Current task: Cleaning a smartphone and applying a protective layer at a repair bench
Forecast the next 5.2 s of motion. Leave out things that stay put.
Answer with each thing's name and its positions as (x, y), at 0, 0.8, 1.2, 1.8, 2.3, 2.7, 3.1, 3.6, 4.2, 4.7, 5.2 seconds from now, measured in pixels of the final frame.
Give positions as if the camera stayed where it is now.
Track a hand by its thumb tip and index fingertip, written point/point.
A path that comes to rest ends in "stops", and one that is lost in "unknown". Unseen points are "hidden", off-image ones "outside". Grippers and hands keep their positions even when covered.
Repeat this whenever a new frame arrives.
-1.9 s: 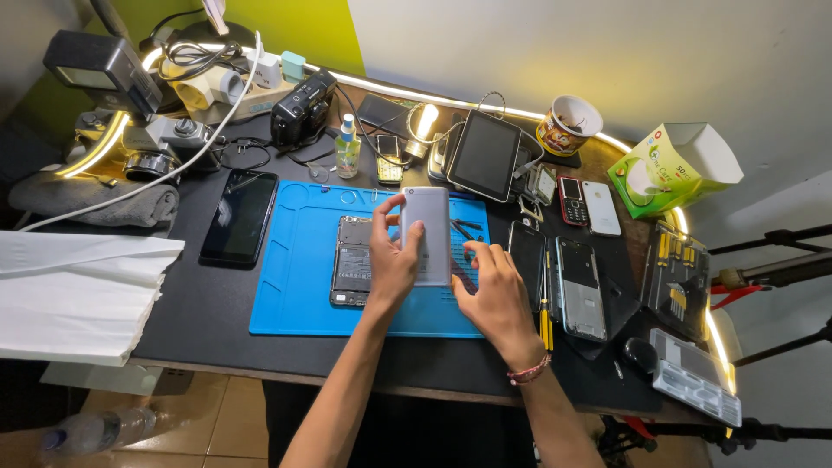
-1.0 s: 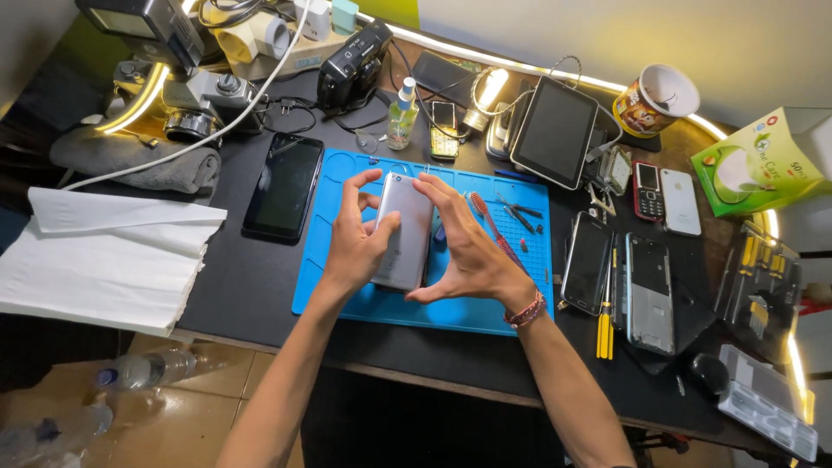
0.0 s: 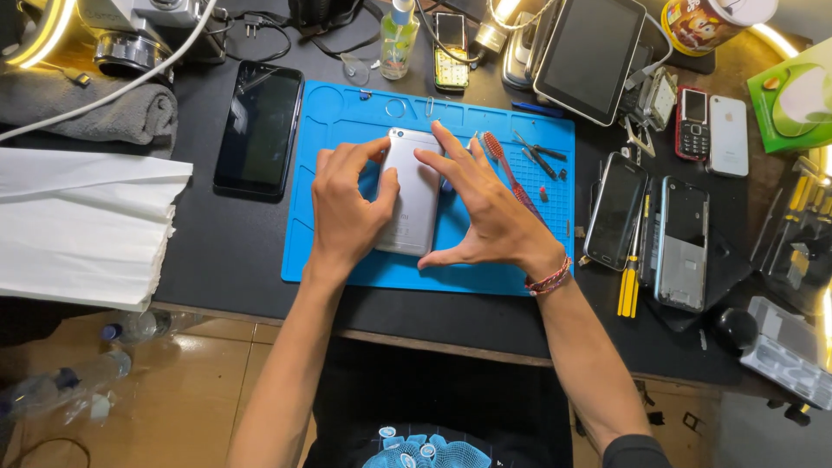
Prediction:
silver phone back cover: (408, 192) (411, 191) (411, 190) (411, 191) (410, 193) (409, 195) (410, 194) (410, 195) (416, 201) stops
smartphone with cracked black screen: (408, 195) (408, 195) (408, 195) (408, 195) (409, 195) (407, 196) (407, 195) (408, 196) (415, 202) stops
left hand: (393, 169)/(393, 141) (396, 177)/(394, 144) (379, 174)/(390, 146) (362, 163)/(378, 138) (401, 172)/(383, 137) (397, 174)/(383, 139) (398, 173)/(385, 137) (392, 174)/(382, 142) (409, 181)/(395, 147) (415, 195)/(413, 155) (404, 189)/(406, 155)
right hand: (412, 273)/(411, 152) (417, 266)/(422, 150) (416, 266)/(425, 143) (419, 267)/(425, 145) (419, 270)/(414, 165) (418, 269)/(412, 174) (418, 267)/(407, 180) (418, 271)/(418, 157) (414, 261)/(433, 151) (421, 251)/(446, 134) (432, 237)/(446, 148)

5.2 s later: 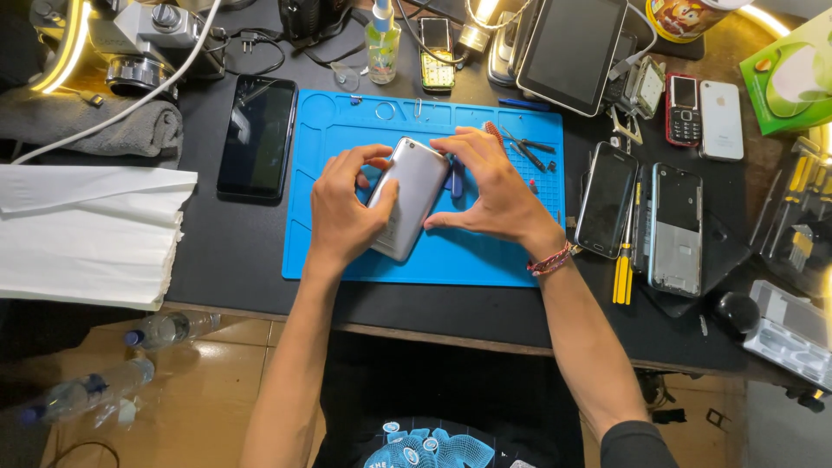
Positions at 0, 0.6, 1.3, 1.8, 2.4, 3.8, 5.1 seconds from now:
silver phone back cover: (408, 199) (404, 195) (411, 183) (459, 129) (448, 114) (454, 146) (483, 138)
smartphone with cracked black screen: (408, 200) (404, 196) (413, 185) (459, 130) (448, 117) (454, 146) (483, 139)
left hand: (392, 186)/(391, 153) (392, 176)/(388, 149) (425, 179)/(395, 139) (450, 92)/(413, 51) (449, 138)/(433, 140) (432, 148)/(426, 136) (447, 140)/(441, 156)
right hand: (420, 230)/(428, 144) (421, 214)/(429, 154) (426, 204)/(442, 136) (508, 115)/(498, 112) (495, 121)/(494, 131) (482, 151)/(473, 136) (555, 107)/(525, 123)

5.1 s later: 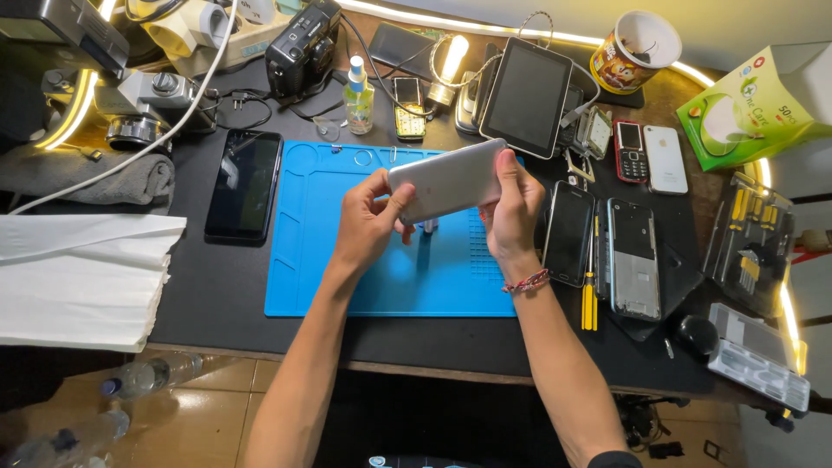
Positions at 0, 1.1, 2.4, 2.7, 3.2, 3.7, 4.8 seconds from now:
silver phone back cover: (449, 181) (427, 177) (377, 155) (385, 159) hidden hidden hidden
smartphone with cracked black screen: (449, 182) (427, 179) (381, 156) (387, 159) (418, 180) (668, 265) (378, 166)
blue-handled blade tool: (430, 224) hidden (467, 191) (459, 188) stops
left hand: (415, 184)/(411, 198) (408, 191)/(437, 201) (370, 191)/(377, 142) (388, 199)/(382, 144) (425, 229)/(417, 158) (651, 317)/(659, 241) (414, 189)/(359, 156)
right hand: (510, 153)/(486, 167) (483, 161)/(461, 174) (464, 204)/(469, 194) (443, 202)/(441, 199) (446, 190)/(454, 181) (691, 269)/(692, 257) (430, 230)/(433, 204)

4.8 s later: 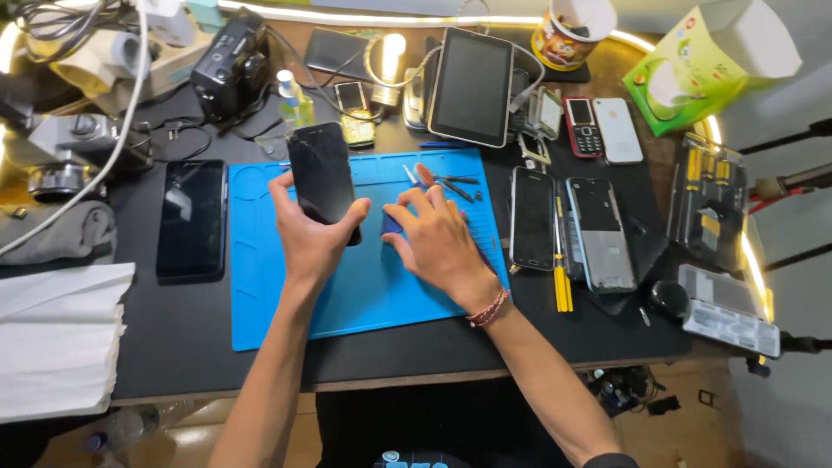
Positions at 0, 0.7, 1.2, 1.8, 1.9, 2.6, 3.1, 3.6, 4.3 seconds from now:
smartphone with cracked black screen: (324, 182) (324, 178) (330, 178) (314, 177) (313, 176) (370, 203) (377, 215) (359, 250) (353, 246)
blue triangular pry pick: (391, 225) (397, 229) (396, 225) (392, 164) (383, 175) hidden hidden (386, 170) (386, 170)
left hand: (364, 201)/(304, 174) (362, 204)/(302, 173) (362, 203)/(304, 171) (352, 198)/(294, 170) (351, 197)/(292, 169) (365, 201)/(365, 199) (359, 194)/(366, 228) (357, 230)/(329, 194) (424, 248)/(431, 241)
right hand: (390, 238)/(388, 213) (385, 203)/(386, 202) (391, 235)/(390, 213) (383, 166)/(382, 166) (371, 178)/(375, 177) (386, 204)/(383, 188) (397, 195)/(393, 221) (368, 258)/(359, 203) (449, 274)/(444, 241)

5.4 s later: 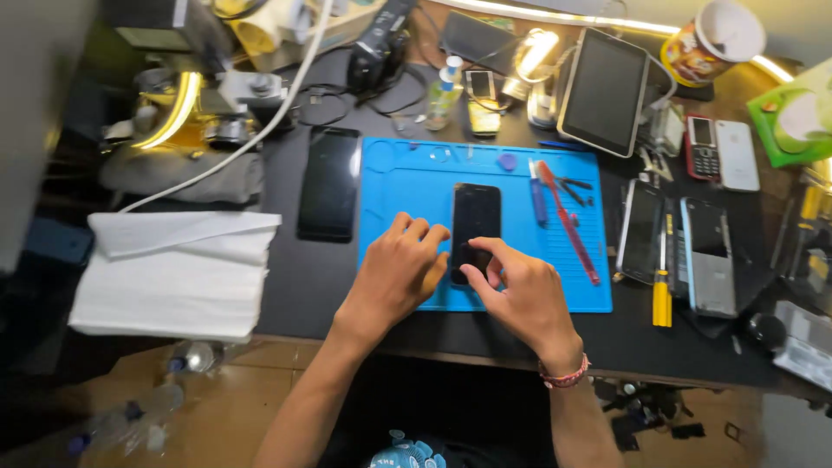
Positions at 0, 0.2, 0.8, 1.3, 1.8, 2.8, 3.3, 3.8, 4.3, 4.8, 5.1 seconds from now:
white tissue sheet: (186, 234) (186, 234) (186, 234) (182, 239) (245, 235) (409, 298) (463, 296) (473, 269) (461, 294) (527, 337) (521, 327)
white tissue sheet: hidden hidden hidden hidden outside (190, 289) (180, 292) stops
left hand: (444, 254)/(440, 242) (376, 284)/(369, 267) (174, 263)/(182, 244) (140, 280)/(163, 268) (203, 245)/(180, 236) (238, 290)/(249, 267) (413, 270)/(418, 259) (417, 258)/(437, 252) (361, 258)/(393, 200) (448, 281)/(466, 252) (459, 298)/(480, 256)
right hand: (466, 267)/(471, 247) (385, 297)/(390, 271) (221, 265)/(219, 260) (220, 258)/(209, 248) (315, 280)/(308, 267) (429, 281)/(429, 266) (506, 304)/(528, 279) (458, 328)/(539, 253) (512, 313)/(524, 315) (545, 335)/(555, 329) (551, 336)/(579, 325)

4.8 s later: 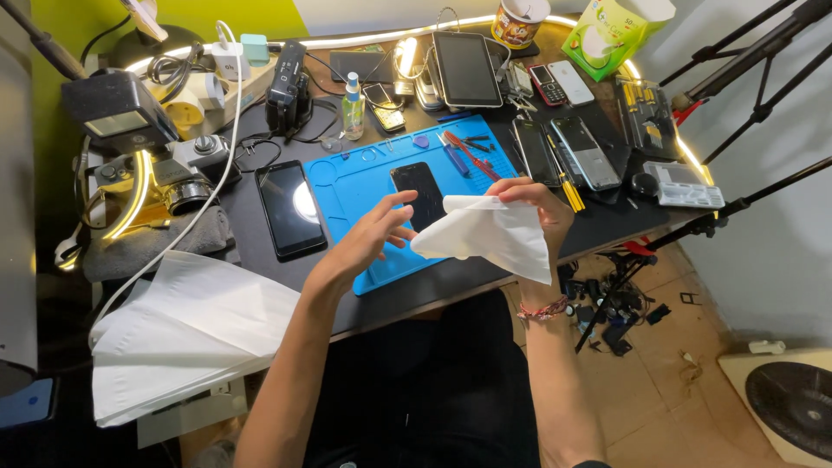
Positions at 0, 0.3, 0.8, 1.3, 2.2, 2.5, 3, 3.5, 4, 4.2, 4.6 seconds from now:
white tissue sheet: (486, 234) (481, 236) (437, 215) (408, 225) (438, 223) stops
white tissue sheet: (208, 309) (208, 309) (208, 309) (208, 309) (208, 309) (184, 316) (171, 332) (165, 334) (124, 373) (153, 357) (149, 353)
left hand: (412, 209)/(416, 197) (426, 218)/(426, 189) (398, 201)/(402, 183) (400, 213)/(410, 186) (194, 279)/(201, 258) (170, 328)/(183, 302) (140, 356)/(155, 324) (132, 363)/(141, 332) (53, 409)/(78, 390) (130, 380)/(134, 368) (261, 314)/(271, 297)
right hand: (490, 203)/(495, 200) (497, 211)/(510, 196) (532, 200)/(492, 182) (424, 264)/(431, 216) (285, 284)/(288, 264) (247, 296)/(257, 284) (237, 285)/(245, 280) (219, 289)/(223, 284) (142, 329)/(150, 321) (146, 296)/(142, 281) (287, 259)/(285, 252)

